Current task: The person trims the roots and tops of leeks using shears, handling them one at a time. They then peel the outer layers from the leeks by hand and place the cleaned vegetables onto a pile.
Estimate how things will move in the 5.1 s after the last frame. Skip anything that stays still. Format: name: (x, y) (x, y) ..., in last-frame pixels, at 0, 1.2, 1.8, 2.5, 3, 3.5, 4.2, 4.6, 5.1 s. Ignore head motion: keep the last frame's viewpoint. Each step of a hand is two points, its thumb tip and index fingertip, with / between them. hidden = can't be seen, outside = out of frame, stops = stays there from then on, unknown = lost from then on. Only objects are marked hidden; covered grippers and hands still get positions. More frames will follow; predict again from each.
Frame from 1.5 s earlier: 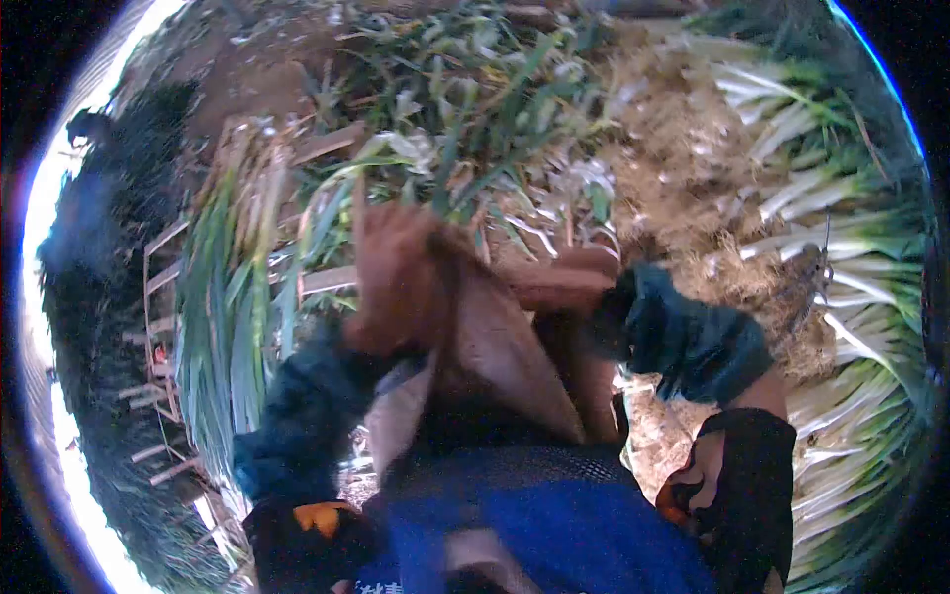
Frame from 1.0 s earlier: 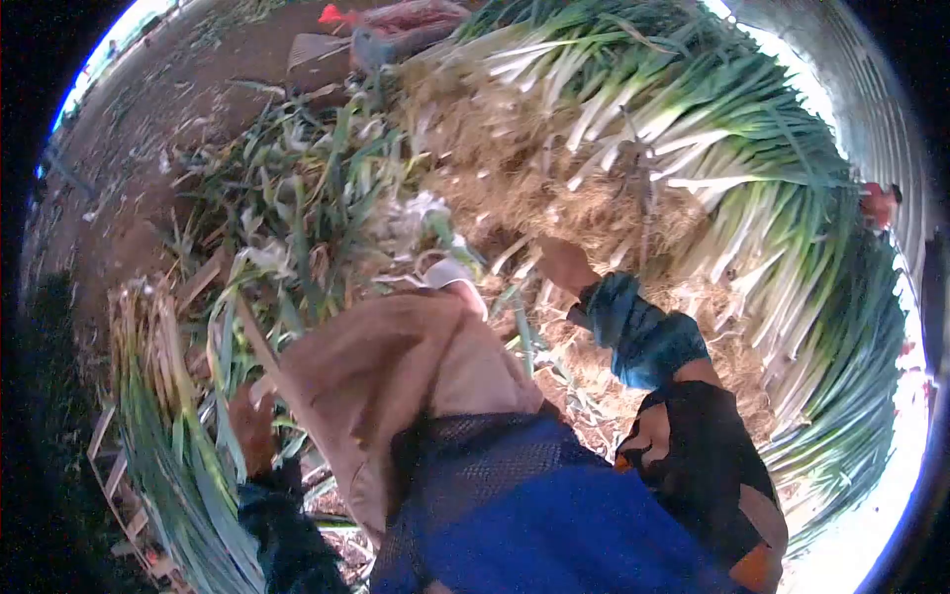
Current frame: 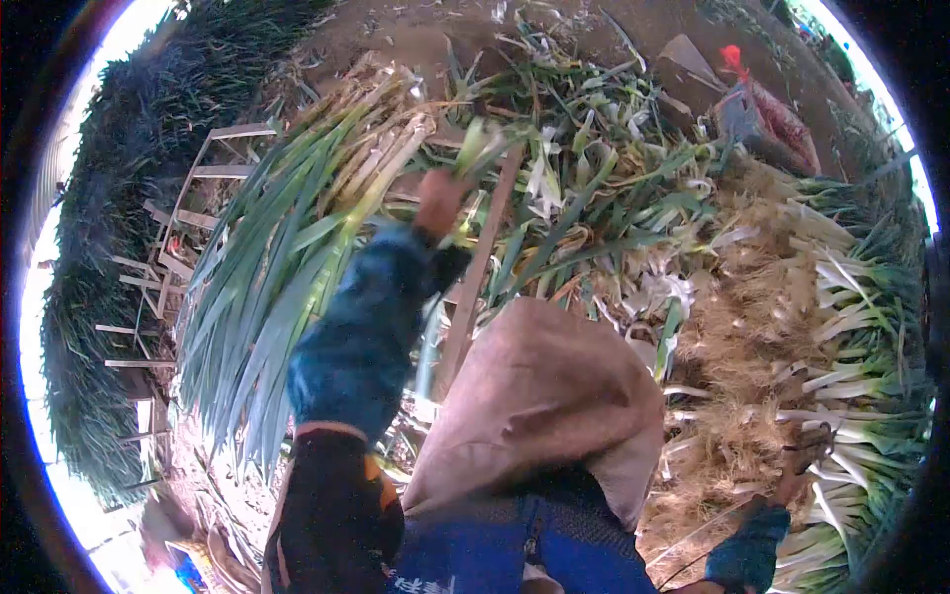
metal shears: (810, 445) (338, 402) (344, 326) (391, 256) (412, 234) (429, 210) (415, 220) (363, 267) (367, 277)
leek: hidden hidden (313, 256) (356, 228) (378, 238) (385, 248) (395, 246) (392, 205) (392, 205)
left hand: (475, 176)/(467, 181) (287, 379)/(306, 362) (307, 330)/(306, 315) (350, 261)/(345, 245) (384, 261)/(373, 250) (395, 298)/(395, 298) (407, 273)/(405, 268) (328, 293)/(321, 277) (327, 269)/(326, 257)
right hand: (796, 447)/(806, 440) (327, 452)/(325, 401) (346, 354)/(363, 340) (394, 292)/(415, 274) (415, 268)/(438, 253) (432, 244)/(451, 238) (418, 257)/(437, 235) (375, 303)/(394, 282) (377, 312)/(394, 290)

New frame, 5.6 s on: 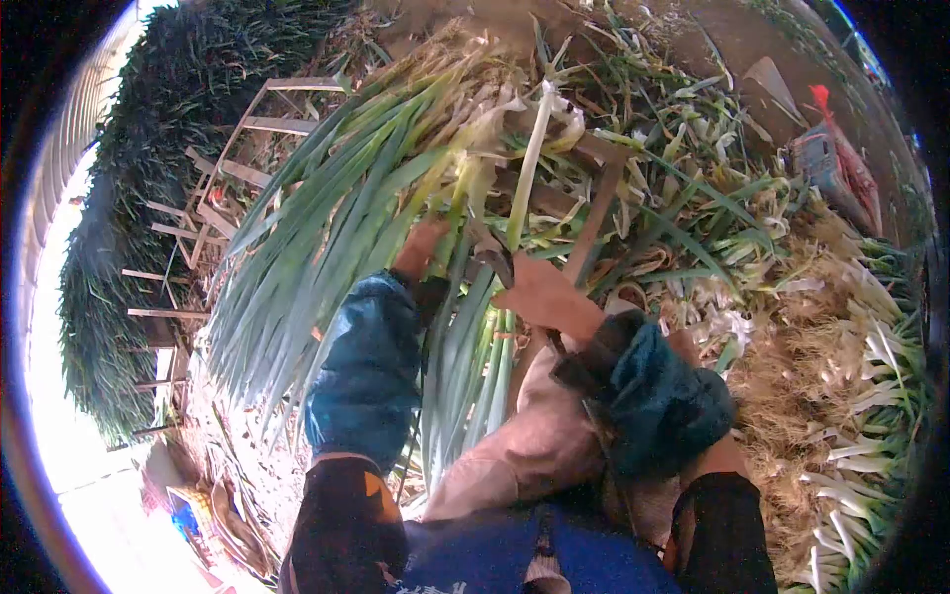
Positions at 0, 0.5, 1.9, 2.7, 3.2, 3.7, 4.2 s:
metal shears: (491, 252) (505, 238) (453, 268) (484, 275) (487, 242) (507, 231) (512, 234)
leek: (451, 230) (469, 255) (525, 229) stops
leek: hidden hidden (416, 219) (443, 248) (452, 220) (478, 235) (492, 242)
left hand: (453, 235)/(455, 227) (460, 300)/(460, 283) (411, 239)/(406, 231) (438, 260)/(441, 246) (455, 231)/(442, 228) (485, 254)/(474, 249) (499, 262)/(485, 255)
right hand: (499, 301)/(515, 280) (514, 279)/(531, 266) (472, 315)/(487, 293) (497, 324)/(519, 297) (498, 287)/(511, 272) (516, 273)/(536, 262) (524, 278)/(539, 269)

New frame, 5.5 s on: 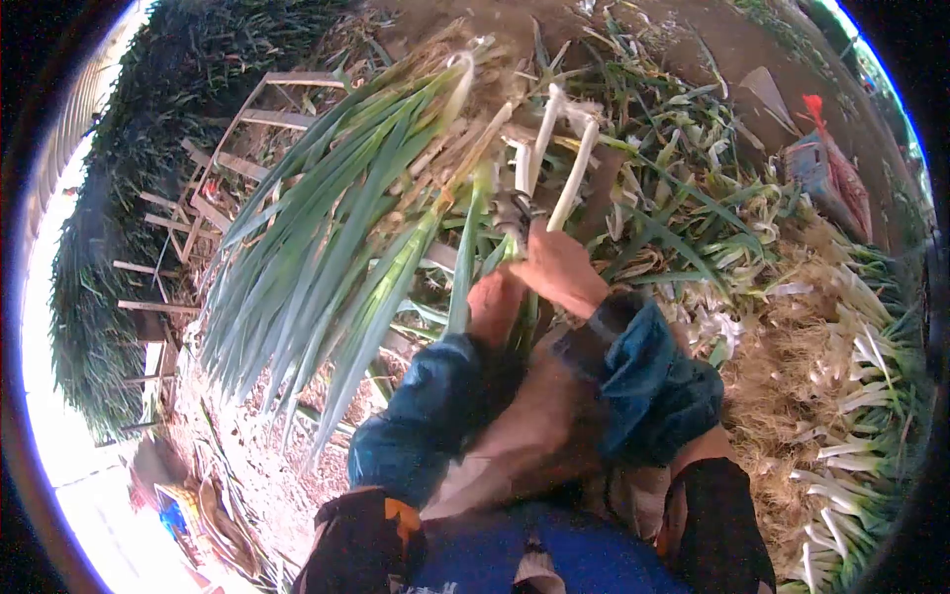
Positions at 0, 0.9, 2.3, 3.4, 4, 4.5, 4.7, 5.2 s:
metal shears: (515, 220) (461, 242) (519, 211) (523, 207) (496, 270) (493, 246) (509, 226) (496, 235)
leek: (514, 260) (529, 245) stops
leek: hidden (415, 227) (493, 263) (534, 212) stops
leek: hidden hidden hidden (380, 165) (450, 231) (461, 201) (466, 226) (465, 263)
left hand: (515, 283)/(516, 280) (404, 239)/(400, 225) (487, 334)/(474, 321) (353, 206)/(345, 181) (453, 289)/(445, 275) (455, 214)/(447, 209) (459, 243)/(451, 230) (460, 296)/(452, 274)
right hand: (527, 257)/(545, 240) (470, 289)/(484, 280) (528, 255)/(540, 246) (524, 254)/(544, 237) (513, 305)/(528, 289) (505, 287)/(523, 268) (519, 265)/(531, 261) (504, 271)/(523, 264)

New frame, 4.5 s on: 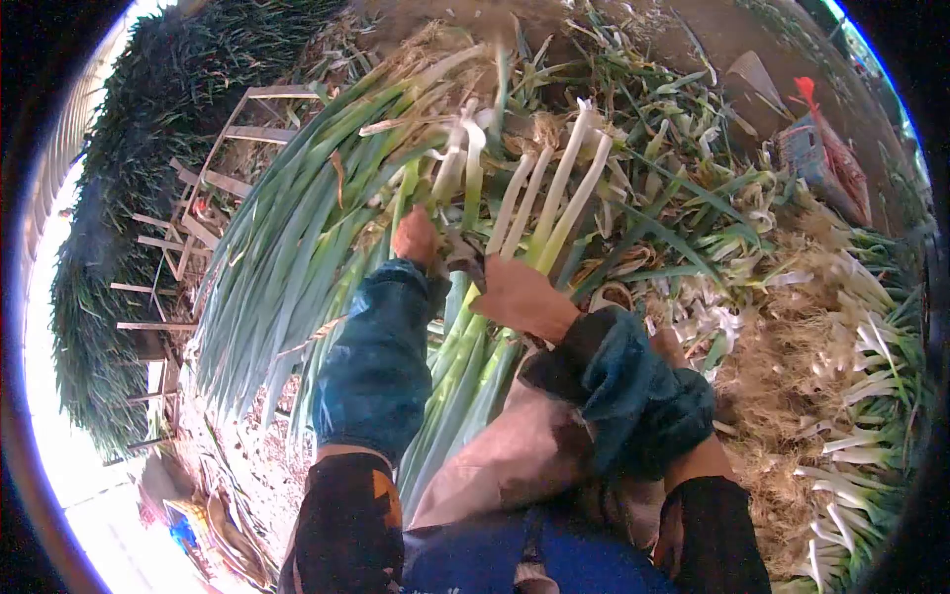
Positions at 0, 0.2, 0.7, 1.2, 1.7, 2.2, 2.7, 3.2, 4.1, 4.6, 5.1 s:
metal shears: (466, 257) (484, 235) (470, 244) (487, 240) (449, 265) (442, 285) (465, 251) (476, 239) (499, 225) (436, 254) (448, 255)
leek: (433, 211) (438, 238) (438, 277) (480, 276) (468, 264) (468, 264) (468, 264) (468, 264) hidden hidden hidden
leek: hidden hidden hidden hidden (378, 232) (398, 242) (425, 265) (448, 296) (460, 270) hidden hidden
left hand: (434, 223)/(425, 218) (437, 253)/(429, 240) (441, 308)/(433, 285) (473, 306)/(472, 284) (361, 274)/(352, 269) (411, 262)/(393, 255) (432, 305)/(418, 269) (454, 358)/(440, 315) (333, 222)/(316, 209) (422, 321)/(424, 318) (399, 222)/(388, 207)
right hand: (480, 299)/(499, 278) (496, 275)/(508, 269) (480, 282)/(500, 272) (496, 285)/(517, 264) (464, 317)/(483, 290) (464, 341)/(483, 316) (476, 292)/(492, 277) (487, 284)/(496, 281) (501, 271)/(528, 255) (457, 304)/(480, 273) (465, 306)/(485, 278)

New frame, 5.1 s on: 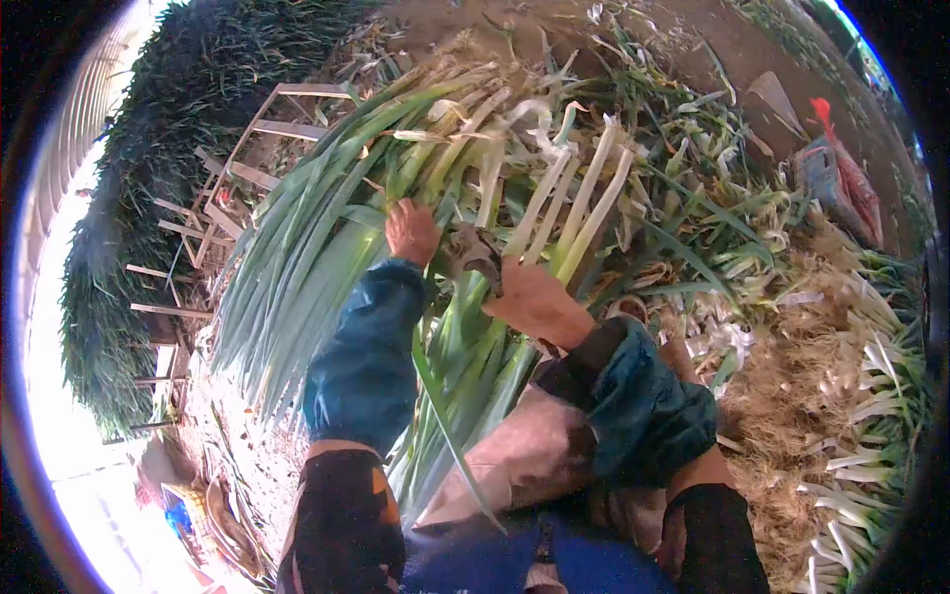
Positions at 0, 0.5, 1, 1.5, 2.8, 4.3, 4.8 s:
metal shears: (478, 255) (478, 262) (495, 268) (501, 244) (532, 229) (474, 287) (495, 272)
leek: (430, 190) (449, 199) (444, 248) (462, 274) (482, 248) (507, 258) (507, 258)
leek: hidden hidden hidden hidden hidden (427, 272) (447, 239)
left hand: (428, 223)/(418, 208) (436, 224)/(428, 215) (446, 275)/(442, 262) (454, 320)/(458, 310) (489, 274)/(473, 260) (418, 327)/(406, 292) (468, 258)/(448, 250)
right hand: (492, 305)/(512, 280) (490, 312)/(511, 292) (503, 324)/(521, 295) (504, 287)/(524, 271) (526, 267)/(540, 259) (488, 334)/(510, 301) (500, 323)/(524, 299)

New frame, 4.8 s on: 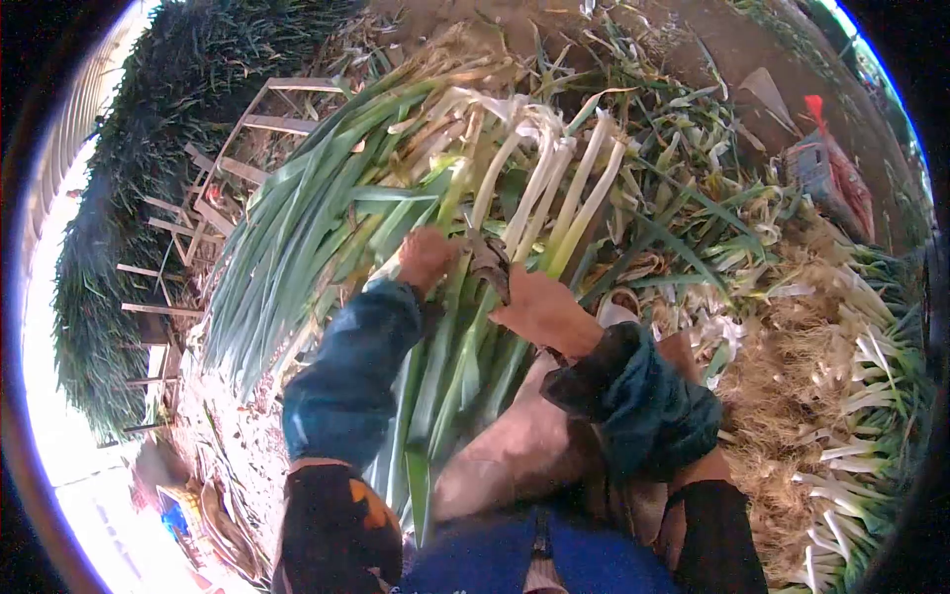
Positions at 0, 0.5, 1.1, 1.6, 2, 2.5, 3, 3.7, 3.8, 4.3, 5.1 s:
metal shears: (490, 263) (500, 229) (508, 211) (507, 211) (529, 212) (547, 216) (479, 206) (480, 219) (470, 227) (455, 261) (480, 220)
leek: (441, 230) (441, 266) (451, 272) (458, 275) (489, 242) (481, 259) (461, 262) (461, 262) (461, 262) hidden hidden
leek: hidden hidden hidden hidden hidden hidden (388, 178) (416, 178) (420, 182) (414, 200) (428, 310)
left hand: (462, 250)/(442, 242) (441, 287)/(440, 267) (452, 302)/(460, 297) (458, 306)/(463, 300) (499, 254)/(491, 230) (476, 242)/(465, 207) (368, 252)/(367, 243) (417, 193)/(413, 181) (429, 198)/(417, 186) (415, 221)/(412, 221) (432, 352)/(416, 342)
right hand: (496, 314)/(519, 290) (507, 279)/(518, 261) (516, 250)/(528, 242) (516, 253)/(524, 242) (527, 252)/(547, 244) (543, 245)/(566, 232) (484, 261)/(508, 230) (481, 267)/(507, 247) (475, 275)/(500, 252) (470, 307)/(492, 284) (487, 265)/(509, 251)

